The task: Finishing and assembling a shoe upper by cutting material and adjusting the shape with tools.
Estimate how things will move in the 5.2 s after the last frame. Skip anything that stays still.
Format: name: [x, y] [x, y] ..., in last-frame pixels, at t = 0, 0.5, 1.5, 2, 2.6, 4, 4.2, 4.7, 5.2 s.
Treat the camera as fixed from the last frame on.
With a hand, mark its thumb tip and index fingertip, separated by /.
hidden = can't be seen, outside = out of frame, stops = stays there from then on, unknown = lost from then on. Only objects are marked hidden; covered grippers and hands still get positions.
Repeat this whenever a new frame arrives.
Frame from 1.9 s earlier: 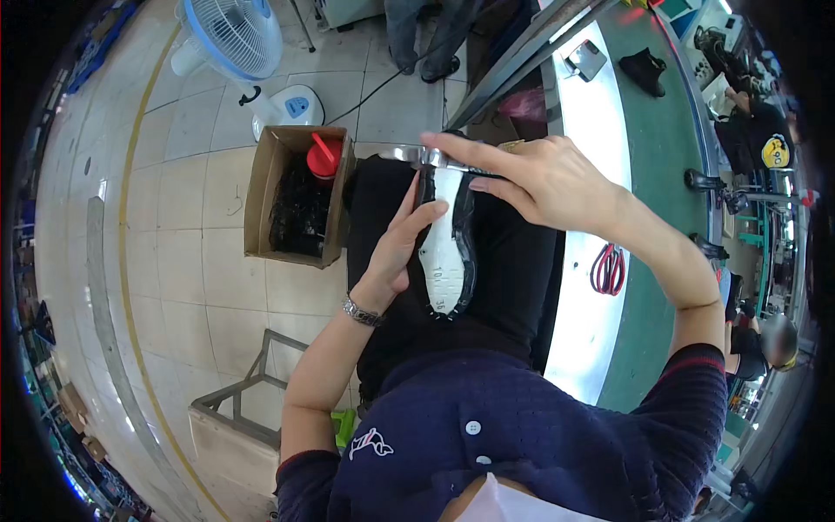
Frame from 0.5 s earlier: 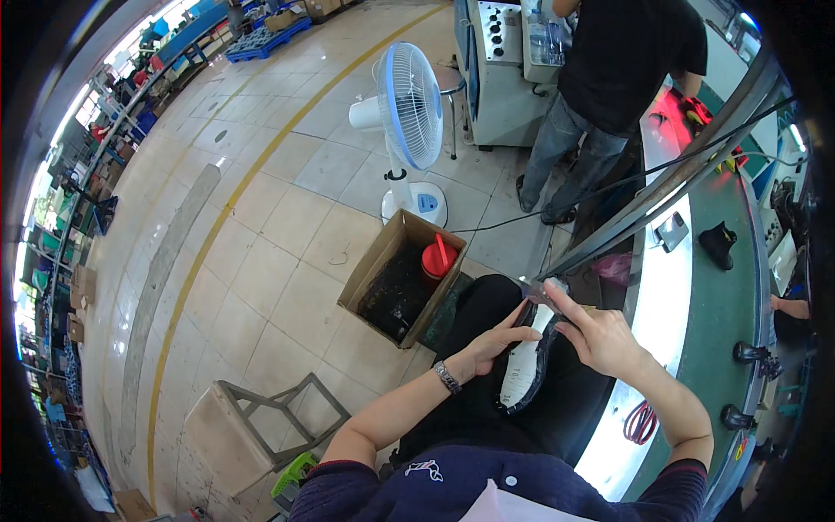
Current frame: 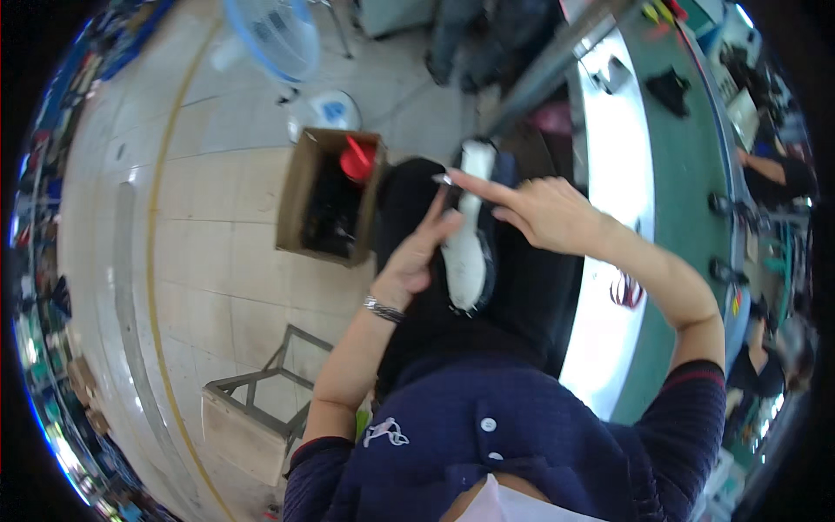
black ankle boot with white insole: [470, 232] [477, 235] [473, 226] [473, 226] [477, 228] [637, 290] [669, 321] [661, 396] [661, 396]
green-handled lasting pliers: [465, 187] [472, 217] [451, 236] [470, 286] [505, 240] [602, 298] stops
left hand: [457, 217]/[451, 189] [471, 243]/[454, 213] [479, 279]/[452, 219] [471, 290]/[444, 222] [469, 249]/[456, 201] [587, 332]/[586, 253] [601, 345]/[610, 261] [564, 319]/[588, 288] [558, 288]/[548, 293]
right hand: [505, 215]/[459, 168] [501, 234]/[452, 203] [509, 252]/[444, 224] [506, 289]/[438, 277] [524, 279]/[511, 224] [603, 351]/[639, 297] [646, 345]/[665, 335] [634, 349]/[651, 345] [563, 259]/[564, 253]

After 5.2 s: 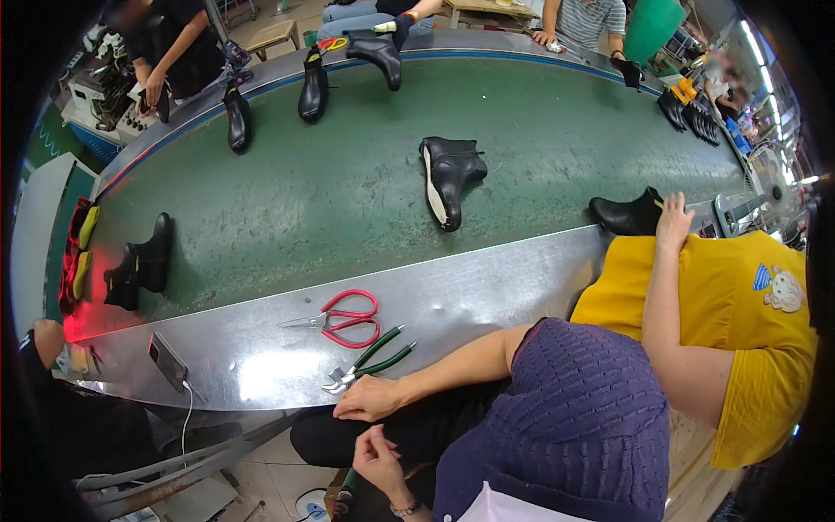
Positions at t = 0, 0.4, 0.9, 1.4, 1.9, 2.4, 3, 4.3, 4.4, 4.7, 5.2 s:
left hand: [374, 428]/[383, 429] [352, 425]/[363, 429] [351, 428]/[362, 430] [349, 428]/[360, 428] [349, 429]/[360, 428] [348, 430]/[358, 428] [347, 429]/[357, 429] [354, 422]/[361, 418] [354, 426]/[361, 421] [365, 420]/[369, 417] [253, 496]/[256, 481]
right hand: [346, 422]/[340, 417] [342, 420]/[337, 415] [342, 420]/[337, 415] [340, 419]/[334, 414] [339, 419]/[334, 413] [338, 420]/[332, 414] [337, 419]/[332, 413] [342, 410]/[336, 408] [342, 414]/[336, 411] [273, 379]/[268, 377] [164, 291]/[146, 268]

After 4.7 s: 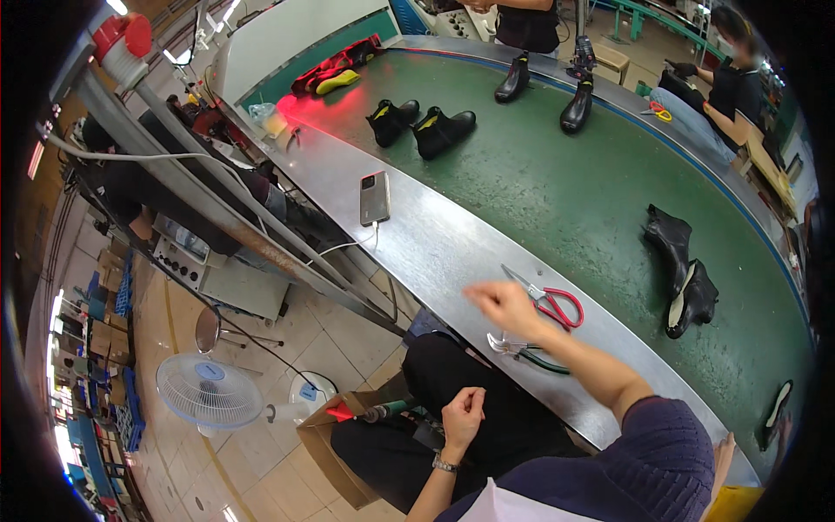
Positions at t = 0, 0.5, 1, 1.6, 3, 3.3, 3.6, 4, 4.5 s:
black ankle boot with white insole: [442, 132] [442, 132] [452, 137] [464, 345] [381, 447] stops
green-handled lasting pliers: [526, 352] [526, 352] [526, 352] [526, 352] [480, 378] [378, 426] [369, 419] stops
left hand: [481, 391]/[483, 392] [425, 356]/[441, 349] [356, 331]/[379, 343] [490, 396]/[428, 318] [364, 436]/[370, 425] [354, 445]/[346, 420] [345, 414]/[343, 397] stops
right hand: [471, 298]/[465, 293] [427, 157]/[427, 129] [447, 130]/[457, 130] [429, 267]/[466, 284] [477, 387]/[475, 356] [388, 431]/[374, 408] [368, 423]/[367, 398] [404, 433]/[371, 410] [377, 426]/[367, 392]

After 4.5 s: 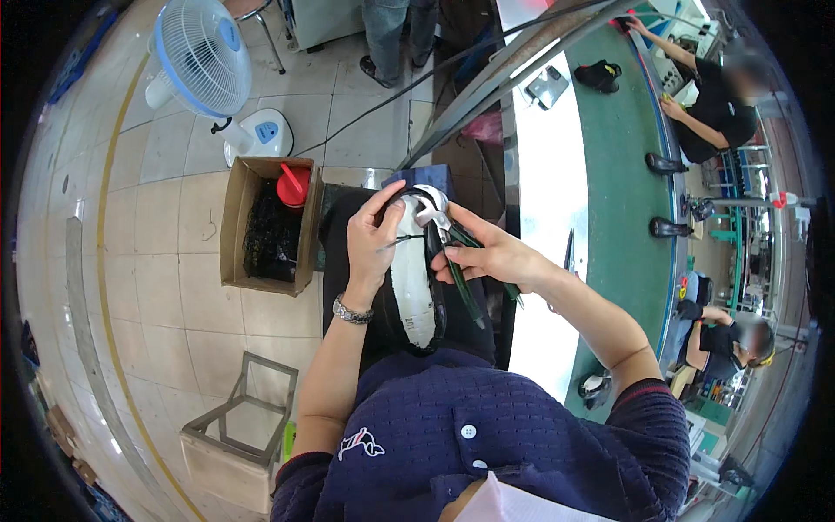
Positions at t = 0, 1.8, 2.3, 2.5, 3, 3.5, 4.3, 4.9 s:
black ankle boot with white insole: [415, 270] [411, 269] [398, 272] [384, 272] [362, 277] [396, 272] [385, 270] [359, 267]
green-handled lasting pliers: [454, 244] [431, 209] [442, 201] [531, 214] [534, 240] stops
red-handled scissors: [569, 261] [569, 261] [569, 261] [569, 261] [555, 286] [477, 310] [538, 285] [561, 314]
thin black tie strap: [408, 236] [407, 236] [398, 239] [395, 238] [386, 240] [406, 236] [376, 262] hidden
left hand: [400, 203]/[402, 186] [393, 205]/[392, 187] [394, 216]/[390, 185] [398, 197]/[396, 184] [388, 196]/[391, 179] [409, 254]/[398, 227] [388, 252]/[388, 246] [235, 237]/[212, 227]
right hand: [446, 254]/[442, 208] [430, 225]/[429, 175] [446, 222]/[447, 173] [518, 229]/[542, 203] [550, 306]/[561, 298] [490, 353]/[463, 342] [527, 299]/[529, 293] [567, 309]/[576, 302]

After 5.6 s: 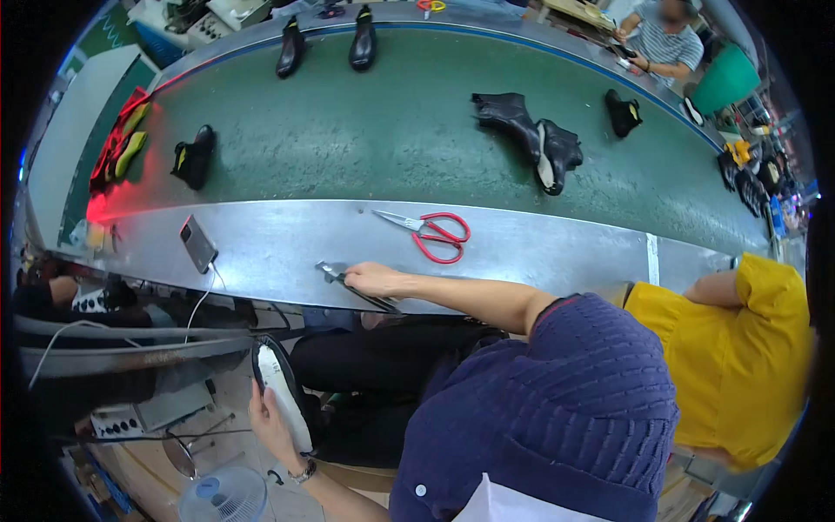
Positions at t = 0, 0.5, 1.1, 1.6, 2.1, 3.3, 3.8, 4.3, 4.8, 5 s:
black ankle boot with white insole: [283, 391] [306, 359] [328, 349] [327, 348] [321, 347] [325, 347] [321, 339] [320, 346] [318, 348] [324, 355]
green-handled lasting pliers: [355, 283] [307, 350] [303, 368] [282, 364] [282, 350] [265, 400] [293, 401] [274, 415] [284, 412] [265, 377]
left hand: [268, 392]/[256, 381] [258, 379]/[262, 382] [327, 380]/[279, 382] [324, 378]/[284, 380] [323, 376]/[287, 377] [319, 402]/[287, 400] [324, 391]/[295, 394] [327, 420]/[292, 420] [327, 424]/[285, 429] [333, 431]/[278, 443]
right hand: [349, 289]/[346, 280] [321, 359]/[293, 338] [328, 362]/[291, 350] [294, 347]/[257, 342] [305, 346]/[273, 331] [294, 382]/[244, 381] [318, 381]/[275, 386] [310, 406]/[260, 405] [309, 396]/[268, 395] [281, 360]/[245, 356]

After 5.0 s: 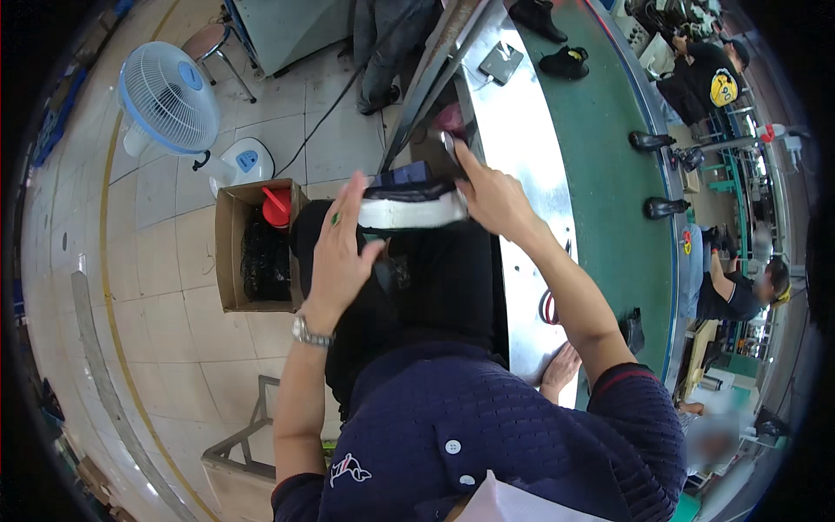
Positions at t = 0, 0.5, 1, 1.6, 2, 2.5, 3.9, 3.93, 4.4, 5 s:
black ankle boot with white insole: [412, 207] [370, 262] [381, 261] [378, 264] [376, 261] [377, 263] [369, 269] [372, 269] [383, 258] [476, 213]
green-handled lasting pliers: [457, 159] [393, 269] [403, 282] [374, 209] [360, 232] [370, 255] [336, 243] [336, 231] [502, 223] [533, 256]
left hand: [379, 244]/[360, 177] [340, 279]/[337, 271] [343, 250]/[362, 230] [365, 244]/[359, 221] [373, 256]/[360, 226] [362, 277]/[354, 251] [367, 310]/[347, 263] [363, 296]/[348, 257] [402, 293]/[369, 226] [470, 263]/[450, 165]
right hand: [464, 174]/[462, 131] [418, 290]/[381, 250] [419, 303]/[380, 264] [397, 226]/[353, 198] [394, 247]/[346, 217] [396, 267]/[348, 241] [374, 259]/[321, 218] [378, 248]/[329, 209] [492, 244]/[505, 197] [515, 279]/[533, 243]

